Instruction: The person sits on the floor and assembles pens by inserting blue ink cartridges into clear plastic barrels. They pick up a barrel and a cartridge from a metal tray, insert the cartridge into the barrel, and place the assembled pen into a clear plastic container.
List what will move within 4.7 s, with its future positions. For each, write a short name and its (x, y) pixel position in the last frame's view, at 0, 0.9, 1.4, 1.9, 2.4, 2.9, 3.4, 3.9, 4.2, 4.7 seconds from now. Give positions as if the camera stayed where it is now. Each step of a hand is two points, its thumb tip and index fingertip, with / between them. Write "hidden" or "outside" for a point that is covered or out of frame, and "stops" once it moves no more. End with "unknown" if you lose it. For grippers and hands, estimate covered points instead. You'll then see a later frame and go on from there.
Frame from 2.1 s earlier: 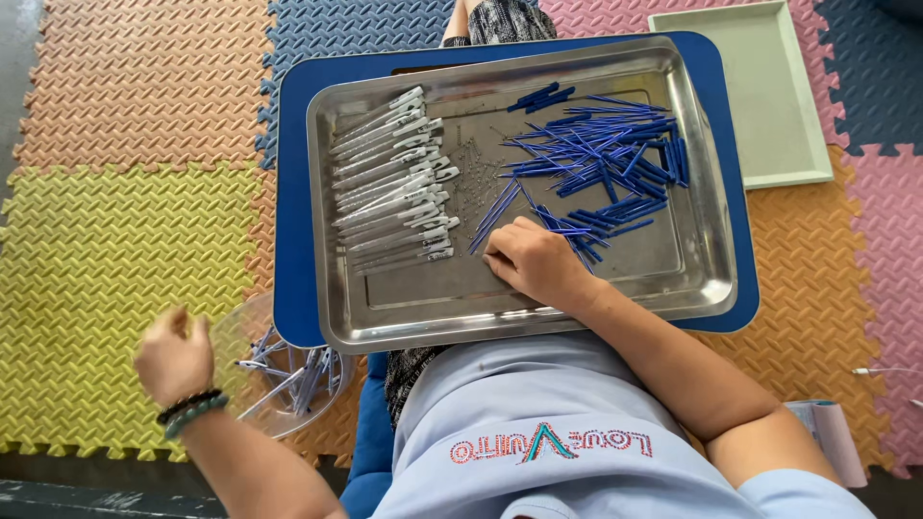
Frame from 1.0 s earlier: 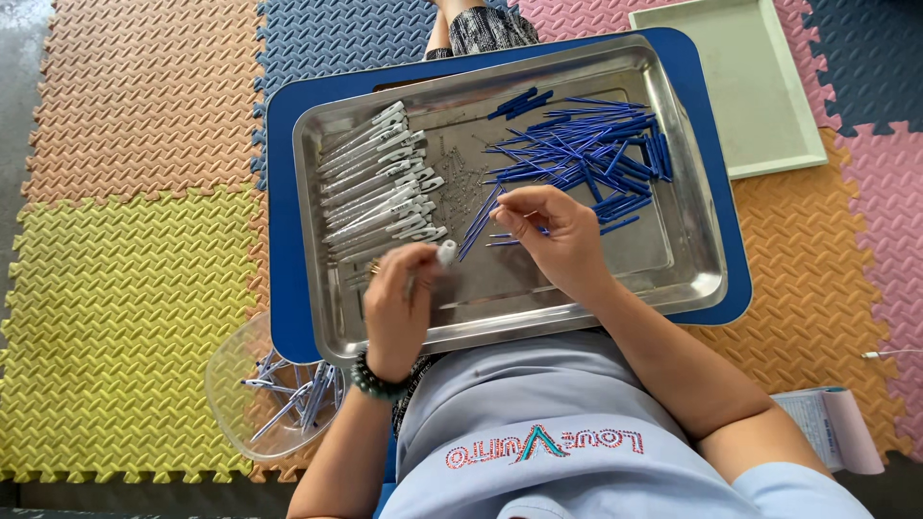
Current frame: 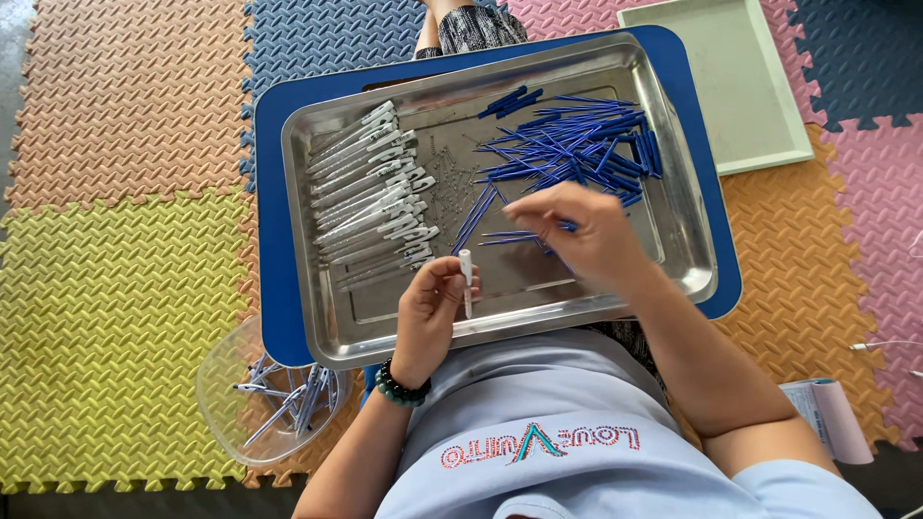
clear pen barrel with white clip: (467, 281) (460, 272) (477, 274) (479, 275) (469, 272) (473, 272) (482, 271) stops
short blue pen plunger: hidden hidden hidden hidden hidden (537, 195) (504, 219) (502, 227) (496, 233) hidden
left hand: (460, 276)/(465, 263) (459, 279)/(456, 251) (473, 284)/(478, 257) (474, 286)/(480, 260) (466, 281)/(466, 254) (471, 282)/(473, 257) (479, 285)/(485, 261) (476, 286)/(482, 261) stops
right hand: (518, 219)/(510, 214) (564, 217)/(560, 217) (574, 212)/(568, 210) (550, 187)/(547, 186) (564, 215)/(570, 216) (538, 209)/(534, 185) (507, 213)/(505, 194) (503, 213)/(500, 203) (497, 223)/(495, 217) (495, 232)/(493, 232)

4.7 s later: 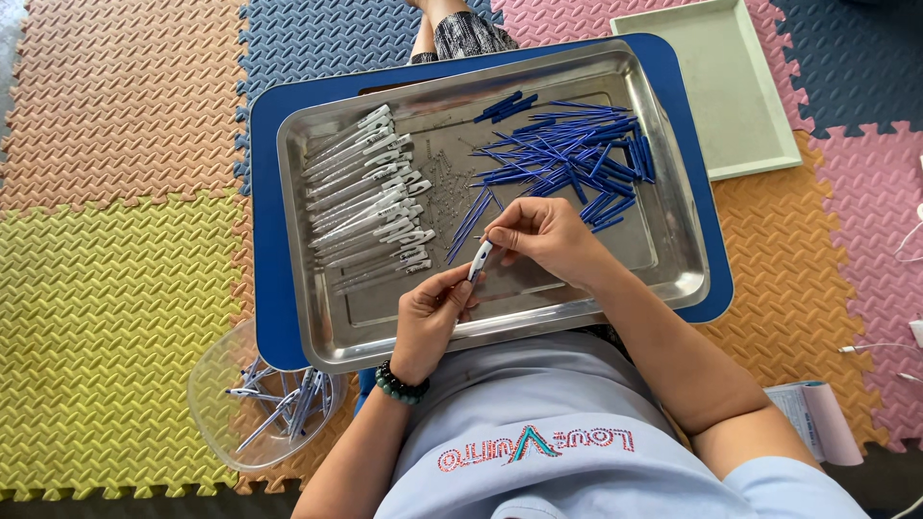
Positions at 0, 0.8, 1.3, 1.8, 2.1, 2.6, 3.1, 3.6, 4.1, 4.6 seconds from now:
clear pen barrel with white clip: (475, 268) (472, 269) (204, 324) hidden hidden hidden hidden hidden hidden hidden
clear pen barrel with white clip: hidden (384, 275) (384, 275) (384, 275) (399, 271) (410, 255) (445, 259) (447, 258) (459, 264) (458, 261)
left hand: (468, 285)/(471, 265) (467, 286)/(468, 263) (206, 343)/(207, 329) (270, 287)/(274, 277) (383, 276)/(383, 264) (401, 270)/(406, 253) (437, 276)/(440, 259) (438, 277)/(440, 260) (453, 283)/(455, 266) (455, 280)/(454, 264)
right hand: (489, 234)/(487, 235) (483, 235)/(485, 237) (452, 245)/(455, 243) (447, 245)/(455, 244) (464, 219)/(453, 214) (455, 219)/(454, 208) (459, 229)/(459, 218) (460, 231)/(458, 220) (467, 240)/(461, 235) (577, 242)/(579, 233)

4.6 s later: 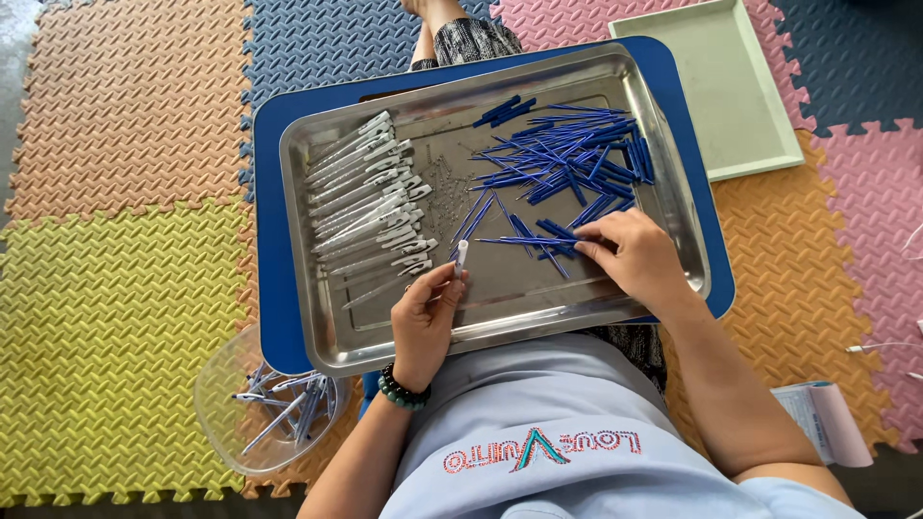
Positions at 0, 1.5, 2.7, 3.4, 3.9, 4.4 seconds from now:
clear pen barrel with white clip: (459, 265) (457, 271) (465, 278) (470, 268) (479, 262) (481, 263)
right hand: (578, 244)/(579, 236) (540, 211)/(536, 204) (490, 227)/(489, 208) (490, 224)/(495, 211) (493, 225)/(495, 208) (503, 220)/(502, 212)

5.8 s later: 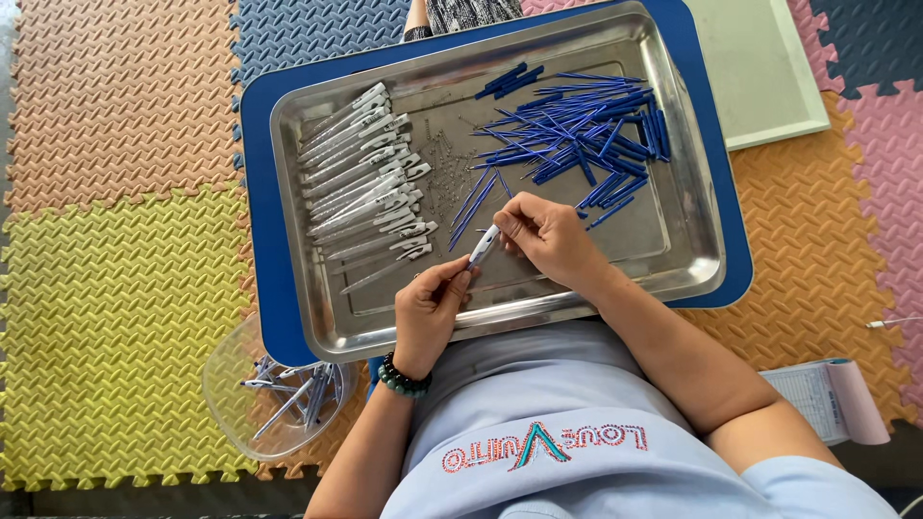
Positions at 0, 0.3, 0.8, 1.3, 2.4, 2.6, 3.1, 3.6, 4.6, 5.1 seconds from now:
clear pen barrel with white clip: (480, 252) (482, 253) (481, 256) (275, 269) hidden hidden hidden hidden hidden hidden
clear pen barrel with white clip: (387, 270) (387, 270) (387, 270) (387, 270) (396, 265) (442, 260) (450, 260) (428, 254) (431, 250) (443, 257)
thin blue ink cartridge: hidden hidden hidden hidden hidden hidden hidden hidden (512, 231) (481, 225)
left hand: (466, 273)/(469, 258) (469, 275)/(471, 260) (467, 277)/(470, 262) (269, 289)/(267, 266) (383, 282)/(387, 270) (430, 285)/(432, 268) (440, 279)/(441, 261) (430, 275)/(427, 260) (432, 275)/(430, 257) (444, 279)/(440, 263)
right hand: (498, 212)/(496, 231) (501, 209)/(504, 234) (498, 214)/(502, 242) (489, 224)/(486, 230) (458, 224)/(452, 215) (462, 219)/(461, 207) (456, 224)/(452, 219) (458, 242)/(463, 238) (519, 236)/(524, 224) (506, 225)/(498, 221)

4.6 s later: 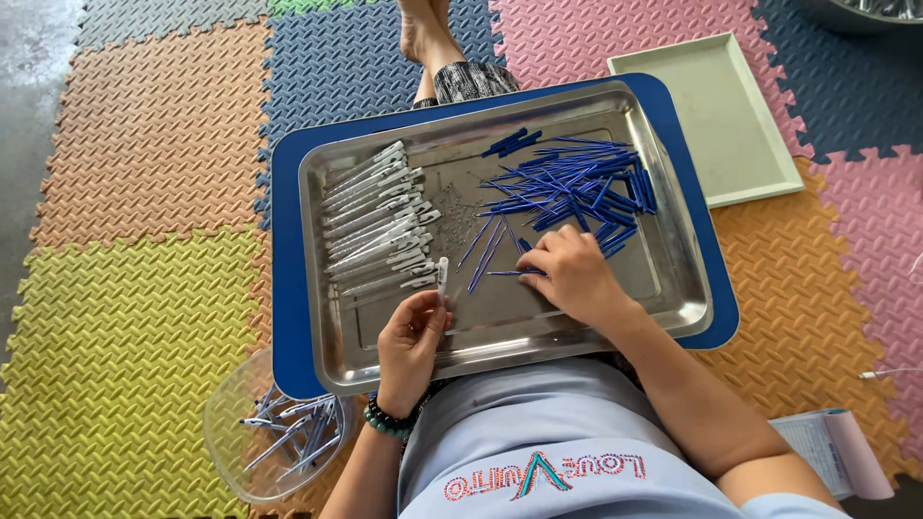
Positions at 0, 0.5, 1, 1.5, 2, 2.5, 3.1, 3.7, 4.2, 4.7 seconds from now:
clear pen barrel with white clip: (441, 285) (452, 292) (468, 300) (451, 291) (453, 290) (460, 297) stops
thin blue ink cartridge: (515, 272) (488, 264) hidden hidden hidden hidden hidden hidden hidden hidden
short blue pen plunger: hidden hidden hidden hidden hidden (491, 237) (486, 250) (486, 261) (481, 265) hidden
left hand: (441, 309)/(439, 294) (451, 314)/(448, 299) (459, 319)/(458, 305) (451, 314)/(445, 295) (451, 316)/(444, 291) (459, 320)/(455, 300) stops
right hand: (521, 277)/(526, 266) (510, 264)/(503, 261) (498, 259)/(488, 262) (535, 259)/(537, 250) (523, 237)/(529, 234) (491, 236)/(490, 213) (494, 241)/(493, 225) (491, 246)/(496, 231) (487, 254)/(485, 251) (479, 267)/(479, 266)

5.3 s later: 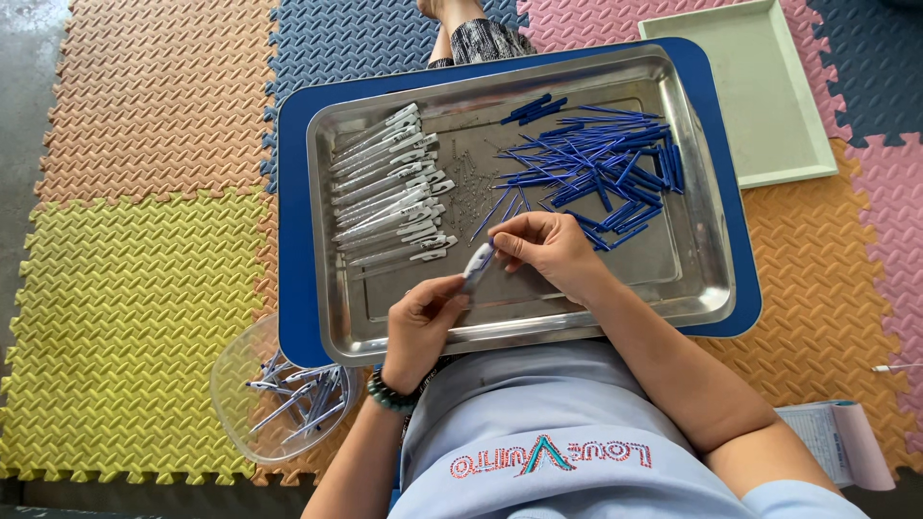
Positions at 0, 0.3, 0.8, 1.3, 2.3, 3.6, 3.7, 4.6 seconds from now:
clear pen barrel with white clip: (475, 271) (286, 301) hidden hidden hidden hidden hidden hidden
clear pen barrel with white clip: (401, 262) (401, 262) (401, 262) (413, 258) (466, 260) (493, 269) (496, 269) (479, 265)
left hand: (465, 299)/(463, 279) (292, 309)/(289, 290) (294, 288)/(289, 272) (396, 266)/(405, 254) (454, 281)/(457, 265) (476, 288)/(477, 274) (476, 289)/(480, 274) (468, 286)/(468, 274)
right hand: (491, 238)/(490, 236) (487, 240)/(487, 234) (468, 243)/(466, 230) (478, 223)/(476, 209) (509, 225)/(506, 219) (549, 211)/(535, 215) (538, 222)/(526, 225) (570, 227)/(572, 221)

